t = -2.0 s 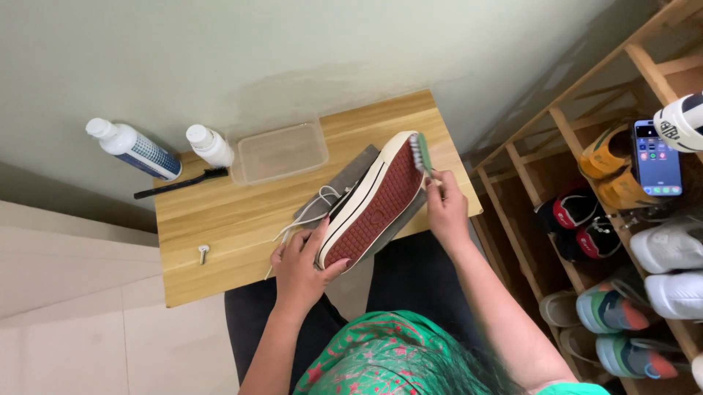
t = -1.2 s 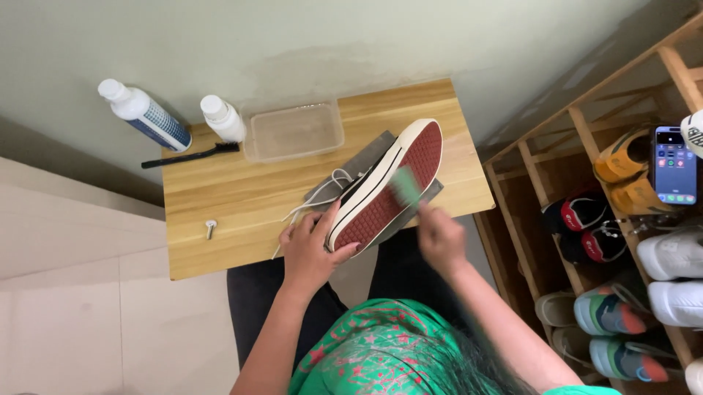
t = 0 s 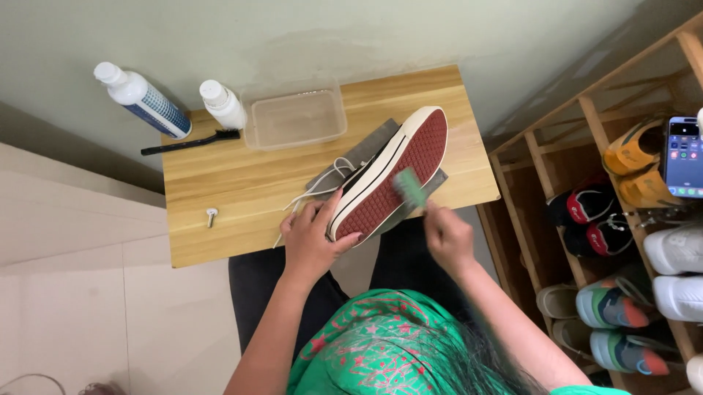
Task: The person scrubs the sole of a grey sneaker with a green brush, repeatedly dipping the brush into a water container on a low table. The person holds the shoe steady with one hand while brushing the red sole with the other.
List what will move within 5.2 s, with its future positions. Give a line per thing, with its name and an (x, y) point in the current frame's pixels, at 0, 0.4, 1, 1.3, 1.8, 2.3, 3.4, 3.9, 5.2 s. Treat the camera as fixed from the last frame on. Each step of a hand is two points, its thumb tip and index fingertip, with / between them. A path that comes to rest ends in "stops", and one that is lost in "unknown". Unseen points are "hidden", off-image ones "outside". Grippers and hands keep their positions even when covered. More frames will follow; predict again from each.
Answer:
green scrub brush: (413, 192) (415, 179) (419, 179) (407, 200) (418, 200) (425, 199) (423, 200) (427, 182) (438, 139)
right hand: (423, 218)/(420, 213) (426, 213)/(422, 212) (425, 212)/(423, 214) (422, 226)/(418, 221) (427, 230)/(423, 223) (431, 229)/(426, 223) (435, 226)/(432, 219) (441, 207)/(437, 204) (447, 171)/(444, 159)

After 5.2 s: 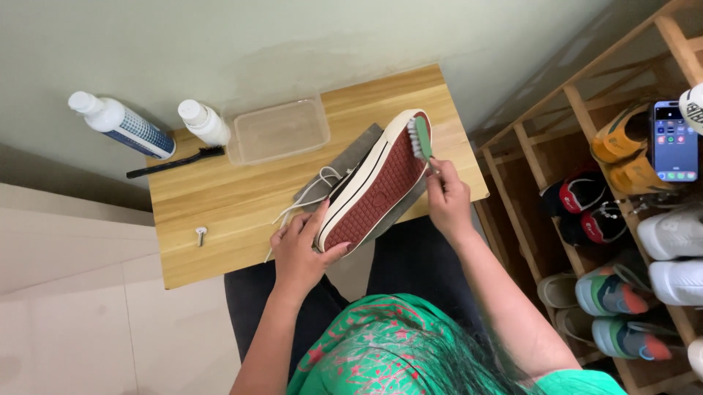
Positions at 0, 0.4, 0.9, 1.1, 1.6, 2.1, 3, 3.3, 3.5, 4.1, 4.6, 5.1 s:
green scrub brush: (422, 143) (436, 132) (425, 149) (415, 162) (415, 150) (420, 151) (415, 169) (423, 150) (418, 138) (420, 147) (419, 145) (427, 124)
right hand: (433, 173)/(429, 162) (439, 163)/(435, 152) (430, 180)/(427, 178) (427, 186)/(424, 186) (427, 176)/(425, 175) (428, 178)/(426, 169) (429, 199)/(424, 188) (432, 181)/(429, 169) (426, 170)/(423, 158) (429, 179)/(426, 170) (426, 173)/(423, 166) (430, 153)/(428, 148)

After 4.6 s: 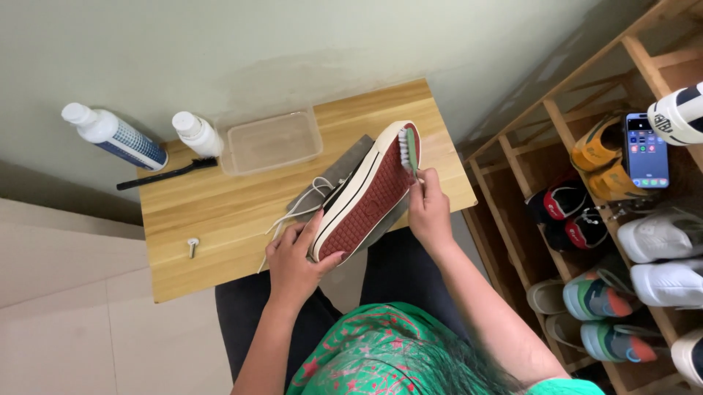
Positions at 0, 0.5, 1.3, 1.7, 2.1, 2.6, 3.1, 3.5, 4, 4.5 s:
green scrub brush: (410, 155) (417, 135) (414, 170) (404, 170) (408, 171) (398, 185) (405, 185) (386, 213) (390, 214) (408, 208)
right hand: (417, 182)/(414, 176) (421, 163)/(419, 158) (418, 204)/(415, 198) (412, 200)/(411, 191) (417, 200)/(414, 189) (405, 218)/(400, 216) (407, 219)/(405, 224) (403, 237)/(401, 239) (400, 245)/(396, 235) (413, 241)/(409, 235)

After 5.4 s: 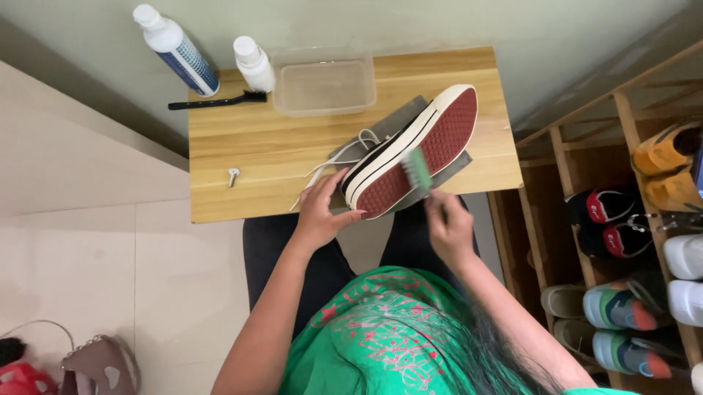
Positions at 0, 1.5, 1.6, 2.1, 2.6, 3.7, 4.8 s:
green scrub brush: (418, 174) (386, 205) (386, 206) (412, 187) (406, 186) (390, 203) (411, 192)
right hand: (429, 201)/(428, 200) (401, 214)/(401, 215) (402, 214)/(404, 214) (426, 195)/(432, 195) (423, 192)/(432, 190) (404, 206)/(417, 201) (423, 201)/(438, 198)

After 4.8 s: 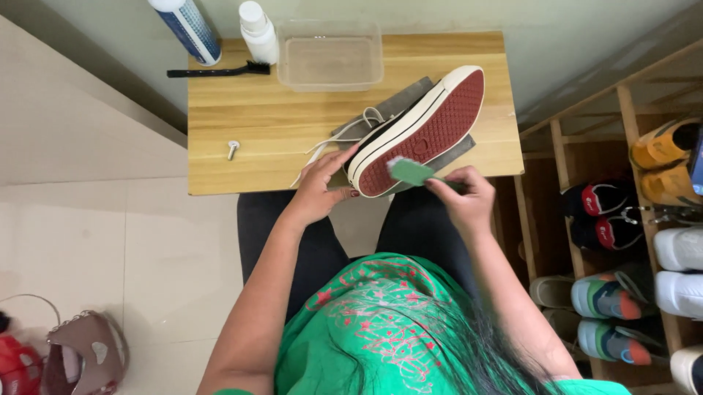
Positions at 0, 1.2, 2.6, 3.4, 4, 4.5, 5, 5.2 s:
green scrub brush: (414, 173) (430, 162) (462, 142) (442, 143) (449, 141) (409, 168) (429, 164) (414, 173)
right hand: (425, 183)/(442, 180) (445, 173)/(461, 178) (468, 157)/(477, 168) (449, 160)/(457, 169) (460, 161)/(465, 171) (426, 188)/(428, 187) (432, 186)/(433, 185) (432, 190)/(432, 189)

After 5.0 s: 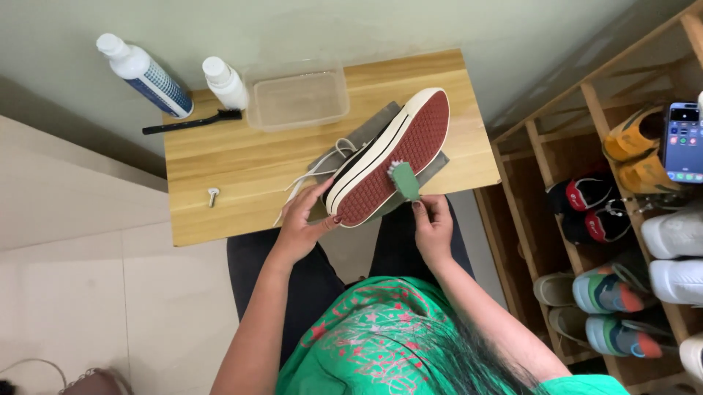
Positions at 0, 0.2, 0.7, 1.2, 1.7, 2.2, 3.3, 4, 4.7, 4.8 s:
green scrub brush: (406, 183) (395, 193) (409, 188) (381, 212) (408, 186) (391, 202) (374, 220) (423, 157) (446, 138) (442, 135)
right hand: (413, 204)/(413, 203) (414, 207)/(414, 206) (424, 203)/(425, 202) (406, 217)/(407, 215) (417, 209)/(415, 208) (405, 217)/(405, 213) (396, 227)/(395, 223) (439, 170)/(443, 177) (452, 155)/(452, 164) (451, 152)/(446, 163)

